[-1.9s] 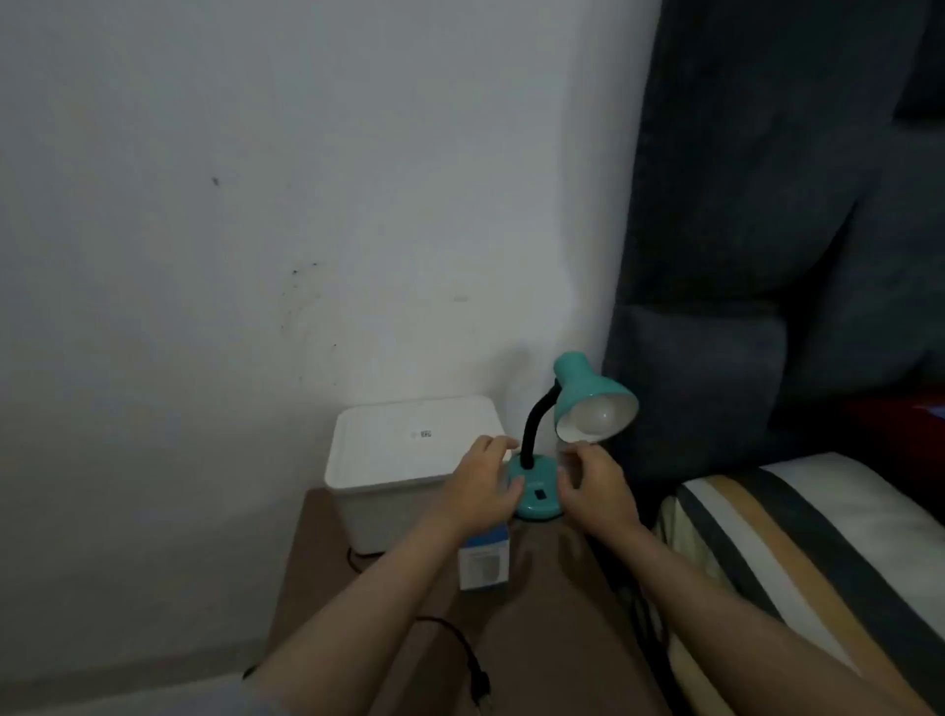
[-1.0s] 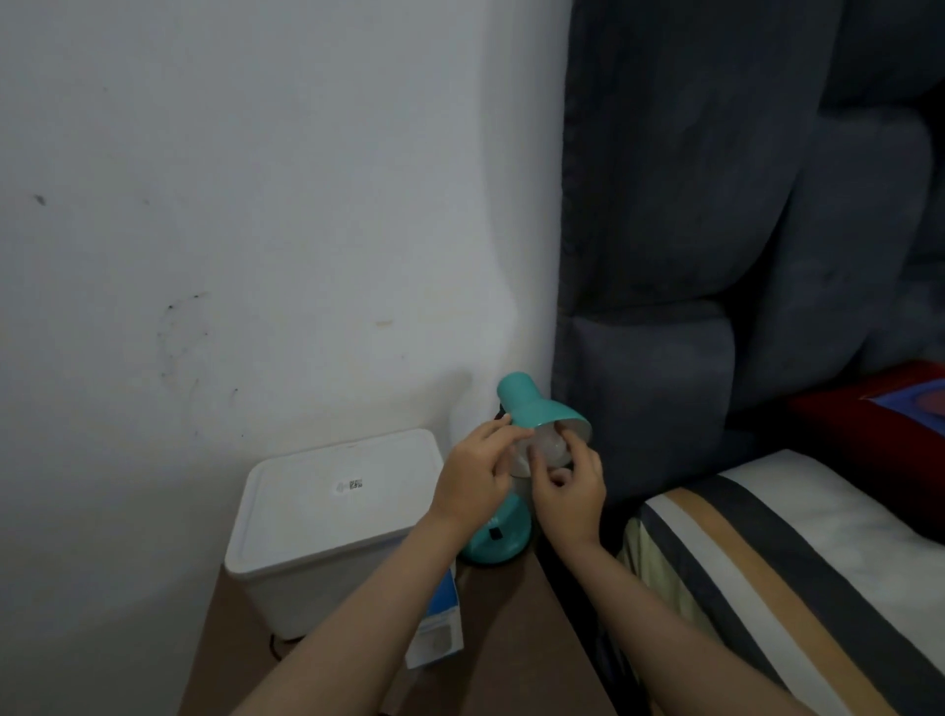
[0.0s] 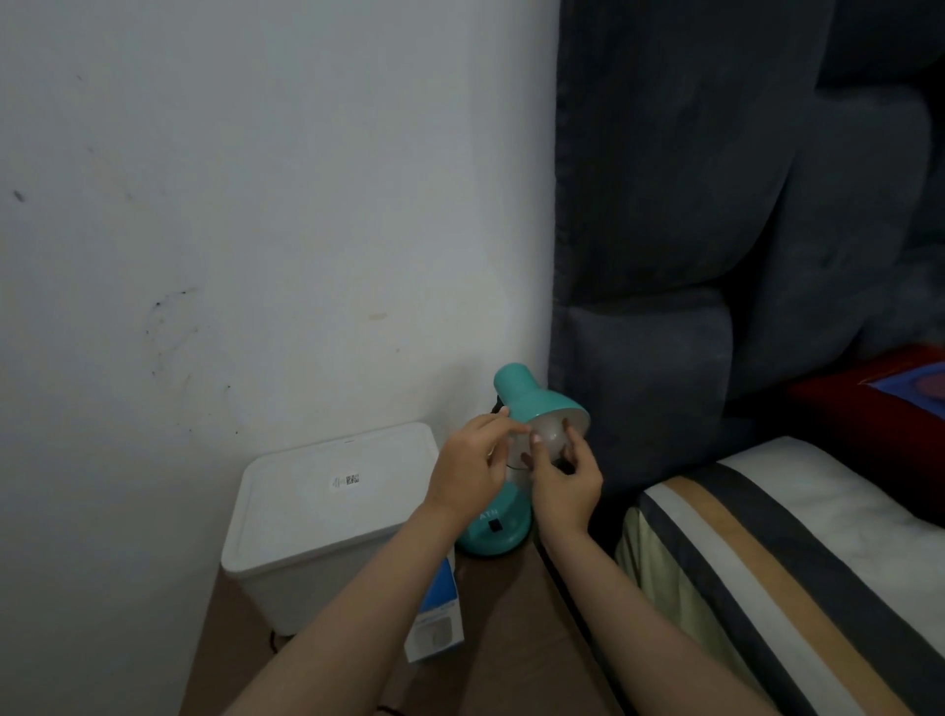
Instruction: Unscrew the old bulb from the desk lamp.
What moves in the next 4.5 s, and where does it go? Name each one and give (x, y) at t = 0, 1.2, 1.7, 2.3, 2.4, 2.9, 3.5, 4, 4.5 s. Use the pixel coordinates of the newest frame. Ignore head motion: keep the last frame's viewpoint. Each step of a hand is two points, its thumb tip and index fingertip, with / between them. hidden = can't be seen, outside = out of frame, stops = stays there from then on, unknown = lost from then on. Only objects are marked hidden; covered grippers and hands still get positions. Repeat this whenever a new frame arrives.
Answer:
right hand: (538, 436)/(566, 420) (545, 439)/(570, 440) (549, 432)/(577, 435) (547, 434)/(566, 430) (541, 440)/(564, 430) (556, 429)/(563, 436) (532, 444)/(559, 420) stops

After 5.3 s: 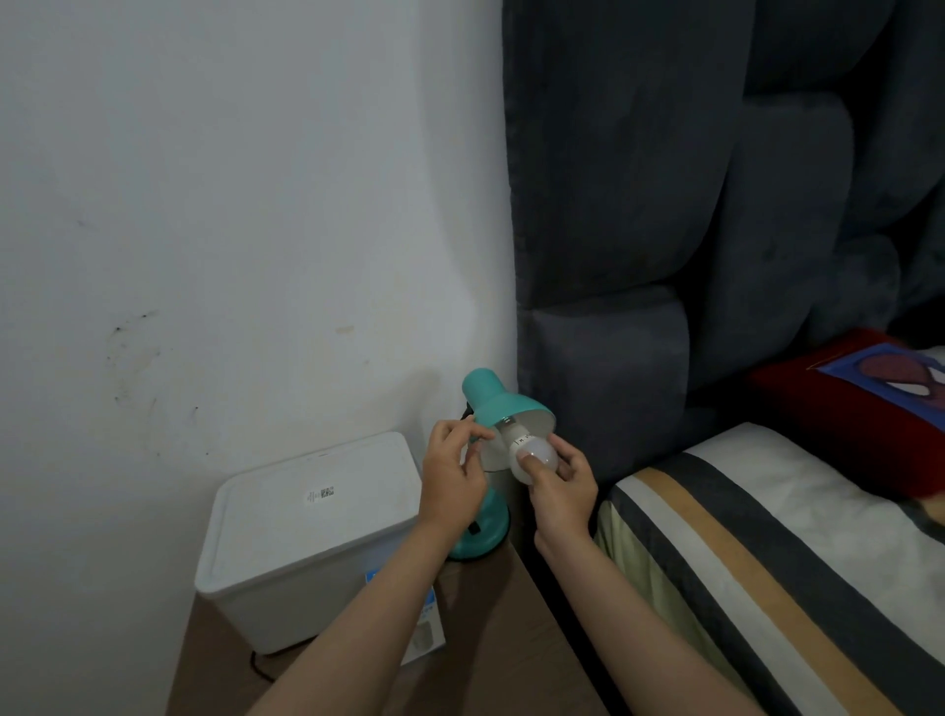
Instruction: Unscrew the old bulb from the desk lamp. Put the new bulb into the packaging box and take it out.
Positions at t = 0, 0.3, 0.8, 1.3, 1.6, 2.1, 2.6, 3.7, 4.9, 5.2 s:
white light bulb: (530, 453) (545, 479) (508, 615) (461, 635) (453, 623) hidden hidden (413, 683) stops
blue and white bulb packaging box: (419, 616) (419, 616) (412, 613) (412, 603) (414, 602) (412, 604) (409, 606) (400, 614) (398, 629) (400, 641)
left hand: (474, 447)/(494, 436) (476, 455)/(483, 441) (407, 589)/(404, 566) (401, 608)/(374, 580) (397, 608)/(374, 579) (398, 614)/(379, 589) (393, 620)/(373, 590) (382, 623)/(359, 601) (379, 622)/(359, 582) (389, 651)/(354, 577)
right hand: (519, 452)/(545, 435) (531, 474)/(559, 449) (503, 574)/(531, 538) (464, 612)/(492, 588) (441, 614)/(475, 583) (432, 607)/(431, 581) (421, 613)/(427, 577) (413, 621)/(418, 584) (403, 602)/(398, 540) (396, 627)/(396, 545)

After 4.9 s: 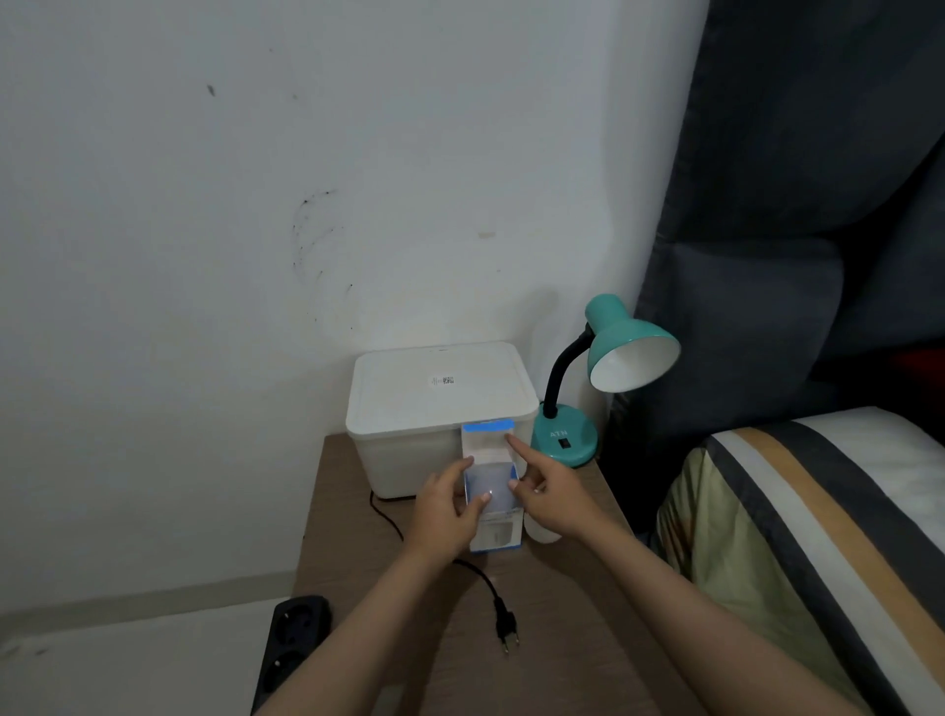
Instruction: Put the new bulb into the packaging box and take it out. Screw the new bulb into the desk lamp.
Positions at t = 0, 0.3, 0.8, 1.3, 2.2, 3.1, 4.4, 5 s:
white light bulb: (492, 484) (492, 484) (490, 493) (509, 465) (558, 520) (565, 541) (653, 372) (639, 363)
blue and white bulb packaging box: (493, 505) (494, 515) (493, 516) (493, 518) (499, 523) (499, 512) (517, 514) (517, 514)
left hand: (487, 491)/(472, 457) (495, 514)/(466, 453) (492, 523)/(467, 454) (493, 522)/(466, 454) (492, 518)/(478, 496) (491, 515)/(479, 492) (614, 356)/(634, 331) (602, 354)/(630, 335)
right hand: (509, 481)/(509, 431) (502, 498)/(507, 435) (485, 512)/(490, 469) (507, 466)/(511, 436) (515, 483)/(514, 469) (515, 502)/(518, 495) (630, 393)/(659, 359) (616, 375)/(646, 349)

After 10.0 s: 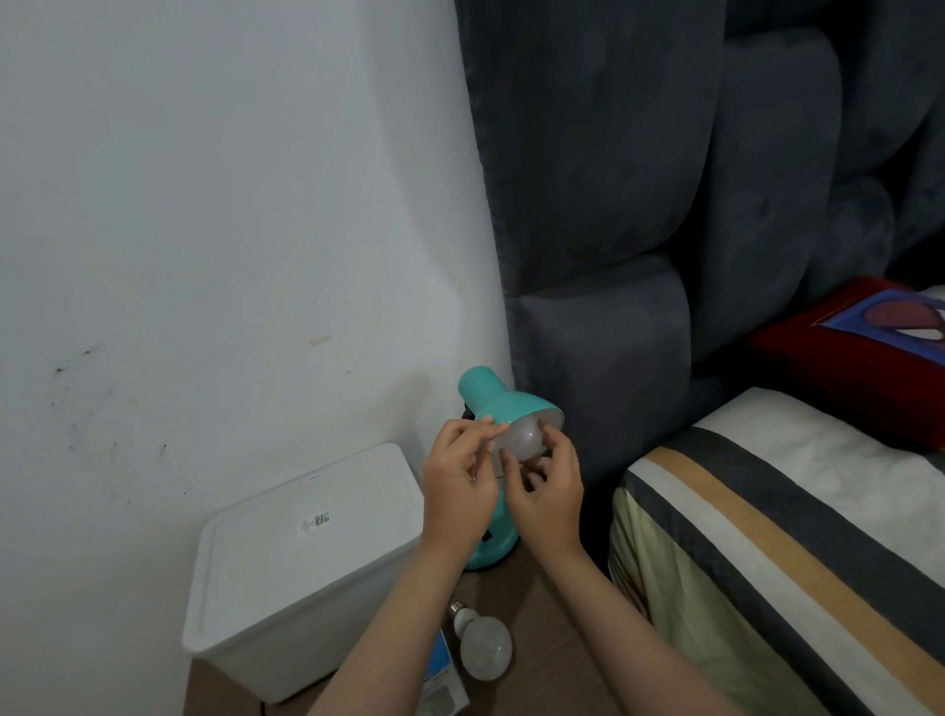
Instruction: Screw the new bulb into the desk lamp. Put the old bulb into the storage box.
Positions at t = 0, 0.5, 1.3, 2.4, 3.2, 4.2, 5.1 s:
white light bulb: (483, 644) (483, 644) (483, 644) (483, 644) (483, 644) (483, 644) (487, 615)
white storage box lid: (306, 539) (306, 539) (306, 539) (318, 494) outside outside outside
left hand: (486, 444)/(503, 423) (485, 444)/(503, 422) (408, 538)/(377, 491) (257, 587)/(187, 550) outside outside (258, 609)/(194, 611)
right hand: (501, 458)/(534, 424) (504, 466)/(527, 420) (470, 540)/(475, 504) (331, 563)/(380, 461) outside outside (488, 654)/(494, 601)

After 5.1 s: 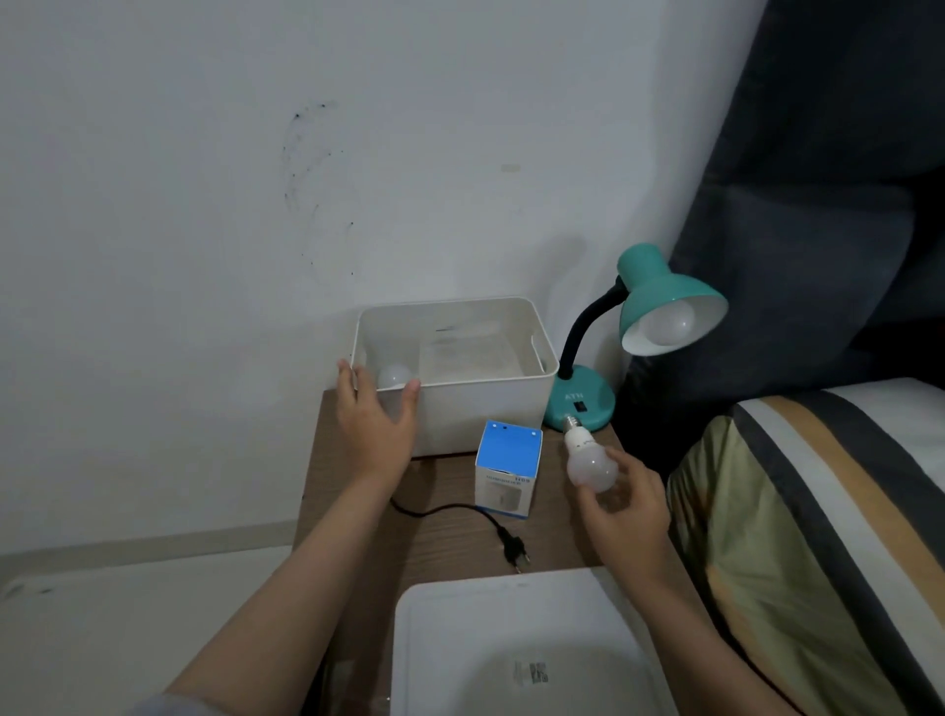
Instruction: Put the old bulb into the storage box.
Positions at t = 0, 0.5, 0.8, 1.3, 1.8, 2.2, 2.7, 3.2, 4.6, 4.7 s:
white light bulb: (588, 459) (490, 323) (475, 332) (476, 332) (476, 332) (476, 332) (476, 332) hidden hidden hidden
white storage box lid: (529, 672) (529, 672) (529, 672) (529, 672) (529, 672) outside (506, 624) (451, 326) (450, 347) (450, 347)
left hand: (412, 380)/(359, 364) (412, 378)/(355, 356) (415, 380)/(356, 353) (415, 374)/(356, 360) (438, 654)/(407, 626) outside (440, 592)/(390, 554) (410, 355)/(380, 358) (421, 427)/(391, 385) (410, 495)/(380, 450)
right hand: (579, 487)/(600, 450) (491, 343)/(501, 308) (481, 338)/(480, 315) (517, 354)/(496, 319) (608, 680)/(604, 603) outside/(621, 665) (565, 603)/(592, 523) (501, 354)/(523, 328) (501, 420)/(504, 396) (516, 470)/(513, 456)

